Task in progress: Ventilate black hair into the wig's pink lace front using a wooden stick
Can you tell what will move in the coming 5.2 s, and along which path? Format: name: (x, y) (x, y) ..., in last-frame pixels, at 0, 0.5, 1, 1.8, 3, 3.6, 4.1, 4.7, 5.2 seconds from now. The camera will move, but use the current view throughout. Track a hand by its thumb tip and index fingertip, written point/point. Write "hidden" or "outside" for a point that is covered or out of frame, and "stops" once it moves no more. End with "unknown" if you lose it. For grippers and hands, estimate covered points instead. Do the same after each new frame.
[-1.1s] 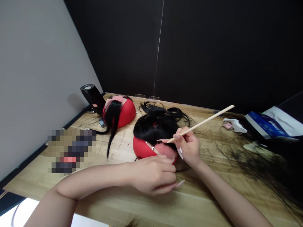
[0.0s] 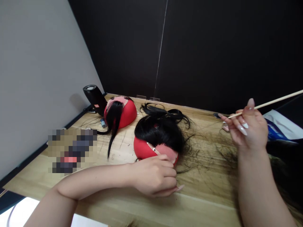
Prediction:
wooden stick: (267, 103) (276, 115) (243, 132) (182, 163) (179, 145) (183, 143) (267, 158) (215, 191) (266, 156)
lock of black hair: hidden hidden hidden hidden (138, 165) (137, 167) (132, 179) (137, 180) (157, 151)
left hand: (180, 191)/(167, 187) (181, 199)/(165, 193) (173, 189)/(160, 185) (174, 191)/(161, 185) (155, 132)/(145, 141) (156, 135)/(147, 145) (145, 156)/(141, 162) (152, 151)/(145, 170) (135, 154)/(120, 177)
right hand: (252, 101)/(242, 112) (254, 111)/(253, 125) unknown

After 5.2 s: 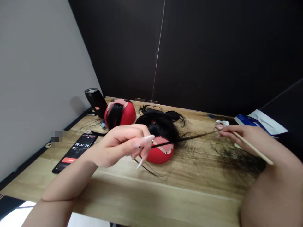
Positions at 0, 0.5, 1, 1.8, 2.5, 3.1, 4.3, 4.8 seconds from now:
wooden stick: (251, 146) (265, 122) (199, 129) (198, 133) (197, 128) (198, 130) (195, 126) (196, 127)
lock of black hair: (159, 146) (134, 167) (138, 162) (142, 156) stops
left hand: (145, 140)/(132, 161) (159, 152)/(153, 158) (157, 143)/(155, 147) (158, 141)/(153, 146) stops
right hand: (220, 132)/(219, 133) (246, 105)/(228, 105) (171, 124)/(170, 132) (169, 132)/(167, 136) (169, 132)/(166, 136) stops

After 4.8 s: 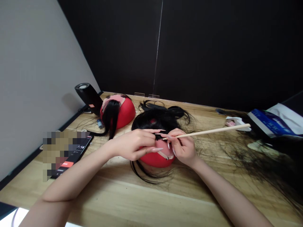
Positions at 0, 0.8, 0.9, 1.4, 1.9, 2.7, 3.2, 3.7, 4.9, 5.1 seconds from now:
wooden stick: (206, 132) (205, 130) (204, 129) (204, 130) (202, 126) (206, 132) (207, 133) (204, 130) (203, 129) (202, 128)

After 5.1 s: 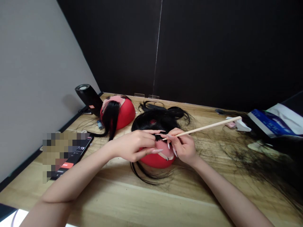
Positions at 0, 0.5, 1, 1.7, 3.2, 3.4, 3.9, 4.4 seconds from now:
wooden stick: (202, 129) (203, 129) (201, 127) (200, 125) (197, 121) (196, 121) (192, 122) (190, 122)
lock of black hair: (136, 172) (136, 172) (136, 171) (137, 172) (141, 178) (141, 178) (143, 180) (144, 182)
left hand: (158, 152)/(151, 157) (158, 152)/(150, 157) (158, 151)/(150, 157) (158, 151)/(151, 157) (163, 141)/(161, 143) (163, 141)/(162, 143) (166, 149)/(162, 149) (174, 165)/(165, 168)
right hand: (170, 134)/(166, 142) (170, 135)/(166, 142) (170, 135)/(167, 142) (168, 134)/(166, 140) (173, 129)/(168, 138) (173, 129)/(168, 136) stops

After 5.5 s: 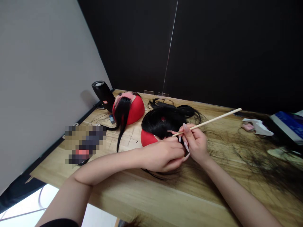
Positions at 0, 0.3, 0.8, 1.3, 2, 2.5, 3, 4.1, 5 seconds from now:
left hand: (186, 160)/(178, 165) (187, 161)/(179, 165) (186, 163)/(177, 164) (186, 163)/(177, 164) (187, 163)/(177, 165) (187, 163)/(177, 165) (187, 166)/(176, 166) (186, 174)/(174, 177) (188, 171)/(175, 173)
right hand: (184, 127)/(180, 133) (184, 127)/(180, 134) (184, 128)/(180, 133) (185, 127)/(180, 133) (185, 128)/(180, 134) (185, 128)/(180, 133) (186, 128)/(181, 134) (184, 128)/(182, 135) (188, 124)/(189, 134)

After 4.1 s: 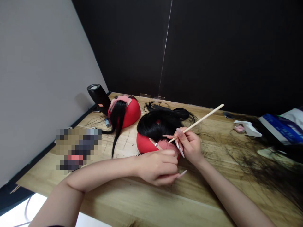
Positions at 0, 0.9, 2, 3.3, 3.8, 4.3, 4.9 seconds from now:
wooden stick: (196, 124) (202, 123) (232, 116) hidden (194, 164) (188, 160) (214, 153)
right hand: (177, 131)/(175, 138) (181, 127)/(183, 136) (186, 128)/(194, 138) unknown

